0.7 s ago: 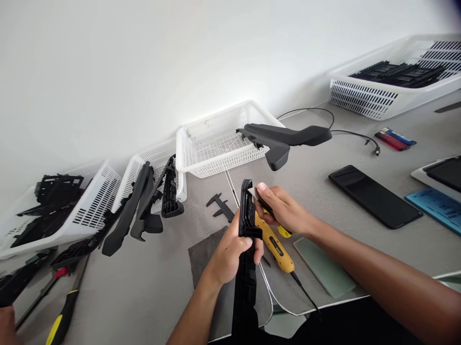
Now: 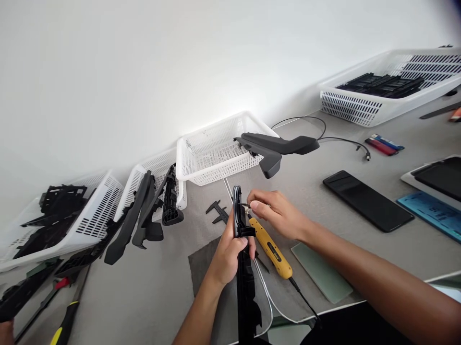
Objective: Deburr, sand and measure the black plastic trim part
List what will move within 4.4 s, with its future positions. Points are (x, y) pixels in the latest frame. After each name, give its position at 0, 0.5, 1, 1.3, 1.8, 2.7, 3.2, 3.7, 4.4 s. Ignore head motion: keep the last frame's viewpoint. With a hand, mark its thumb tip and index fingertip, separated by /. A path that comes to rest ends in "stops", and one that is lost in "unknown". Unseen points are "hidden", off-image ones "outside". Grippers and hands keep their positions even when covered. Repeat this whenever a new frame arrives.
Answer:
yellow and black utility knife: (252, 206) (254, 199) (255, 192) (256, 191) (262, 185) (256, 196) (252, 202) hidden hidden
left hand: (247, 238)/(249, 212) (250, 231)/(249, 207) (246, 228)/(245, 205) (247, 228)/(247, 205) (248, 229)/(248, 207) (249, 234)/(243, 206) (247, 235)/(239, 204) (247, 234)/(239, 204) (249, 237)/(243, 206)
right hand: (247, 200)/(257, 214) (250, 195)/(265, 209) (253, 188)/(265, 206) (253, 187)/(264, 206) (256, 185)/(263, 206) (243, 210)/(262, 222) (245, 205)/(263, 219) (243, 213)/(261, 224) (245, 206)/(264, 220)

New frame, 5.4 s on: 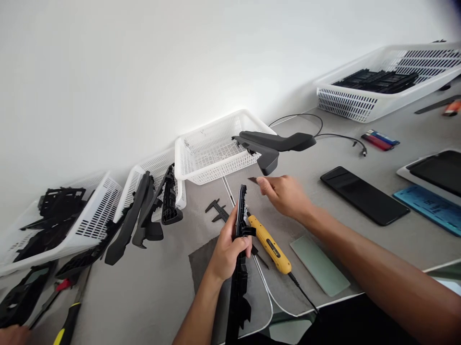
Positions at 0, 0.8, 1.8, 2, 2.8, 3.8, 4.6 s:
long black plastic trim part: (239, 272) (242, 262) (230, 264) (229, 264) stops
yellow and black utility knife: (259, 182) (256, 185) (247, 197) (248, 187) (240, 200) (248, 192) (240, 193)
left hand: (249, 238)/(244, 203) (228, 210)/(224, 199) (228, 217)/(226, 205) (226, 217)/(223, 205) (224, 216)/(222, 213) (224, 216)/(229, 201) (223, 216)/(228, 200)
right hand: (254, 180)/(265, 199) (255, 195)/(252, 183) (246, 197)/(252, 199) (246, 192)/(253, 195) (244, 208)/(241, 204) (247, 194)/(252, 198) (247, 201)/(253, 201)

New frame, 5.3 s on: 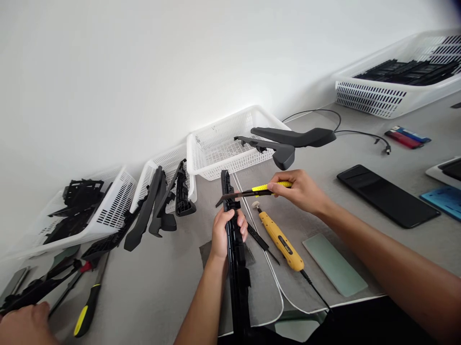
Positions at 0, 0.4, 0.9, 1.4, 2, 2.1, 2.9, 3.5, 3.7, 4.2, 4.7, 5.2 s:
long black plastic trim part: (236, 257) (236, 257) (236, 257) (236, 257) (236, 258) (236, 258) (241, 254) (238, 216) (240, 215) (242, 215) stops
yellow and black utility knife: (258, 191) (262, 182) (259, 188) (264, 176) (261, 183) (258, 191) (256, 192) (257, 178) (254, 187) (256, 194) (257, 192) (256, 198)
left hand: (235, 209)/(242, 196) (234, 209)/(241, 195) (235, 209)/(241, 193) (236, 210)/(241, 191) (234, 209)/(243, 200) (234, 209)/(243, 200) (224, 205)/(232, 198) (243, 212)/(245, 209) (247, 211)/(247, 209) unknown
right hand: (264, 184)/(271, 194) (266, 180)/(272, 190) (266, 181)/(272, 192) (269, 173)/(276, 186) (265, 182)/(273, 192) (264, 183)/(272, 193) (262, 188)/(269, 197) (264, 178)/(264, 184) (256, 190)/(265, 202) (256, 197)/(265, 210) stops

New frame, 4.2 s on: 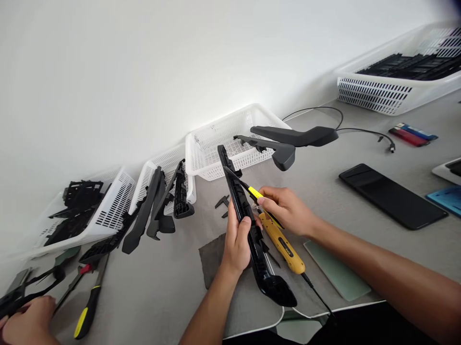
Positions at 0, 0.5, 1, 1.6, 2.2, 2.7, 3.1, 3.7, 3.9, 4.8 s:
long black plastic trim part: (242, 216) (244, 216) (243, 214) (240, 221) (237, 219) (233, 220) stops
yellow and black utility knife: (256, 196) (257, 193) (255, 199) (252, 197) (260, 184) (257, 198) (258, 190) (263, 181) (259, 188) (258, 191)
right hand: (255, 199)/(265, 211) (256, 198)/(265, 210) (255, 200)/(264, 214) (258, 198)/(270, 211) (266, 186)/(276, 198) (262, 196)/(272, 207) (263, 191)/(273, 203) (268, 182)/(280, 195) (265, 190)/(275, 201) (264, 189)/(268, 198)

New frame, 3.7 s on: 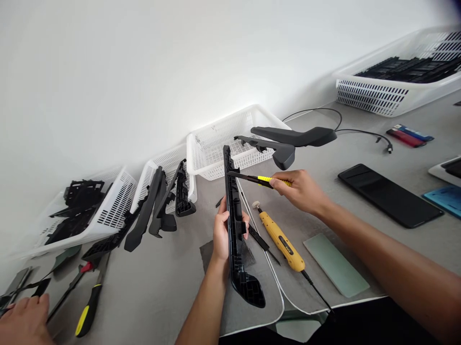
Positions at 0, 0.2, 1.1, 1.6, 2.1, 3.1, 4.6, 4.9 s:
long black plastic trim part: (236, 219) (235, 221) (234, 220) (233, 220) (230, 212) (233, 208) (228, 205) (232, 208)
yellow and black utility knife: (263, 180) (259, 187) (258, 190) (261, 184) (255, 190) (250, 197) (253, 195) (254, 193)
left hand: (230, 208)/(237, 195) (229, 208)/(237, 196) (229, 208)/(236, 198) (229, 209)/(236, 204) (221, 200)/(235, 207) (222, 200)/(233, 195) (218, 199)/(233, 193) (216, 199)/(241, 207)
right hand: (268, 182)/(280, 194) (265, 188)/(275, 199) (265, 188)/(268, 197) (265, 188)/(275, 199) (259, 192)/(261, 199) (256, 201)/(259, 206) (260, 201)/(260, 202) (263, 198)/(262, 199)

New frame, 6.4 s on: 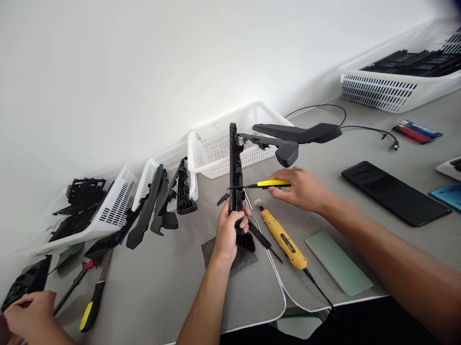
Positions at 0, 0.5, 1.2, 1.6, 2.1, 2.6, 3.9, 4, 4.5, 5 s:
long black plastic trim part: (236, 185) (236, 185) (235, 185) (235, 184) (235, 185) (235, 185) (231, 175) (229, 175) stops
yellow and black utility knife: (262, 184) (264, 179) (264, 177) (264, 179) (262, 180) (261, 180) (256, 188) (259, 183) (255, 195) (256, 192)
left hand: (245, 212)/(242, 204) (247, 213)/(242, 206) (247, 212)/(242, 206) (247, 212)/(242, 206) (247, 212)/(242, 205) (246, 212)/(241, 206) (253, 206)/(244, 195) (252, 205)/(244, 195) (251, 203)/(246, 201) (255, 207)/(246, 198)
right hand: (272, 186)/(268, 186) (271, 185)/(268, 187) (273, 184)/(272, 187) (272, 186)/(270, 187) (271, 186)/(269, 188) (269, 183)/(267, 184) (267, 191)/(271, 196) (267, 188)/(272, 193) (264, 199)/(268, 203) (262, 201)/(266, 205)

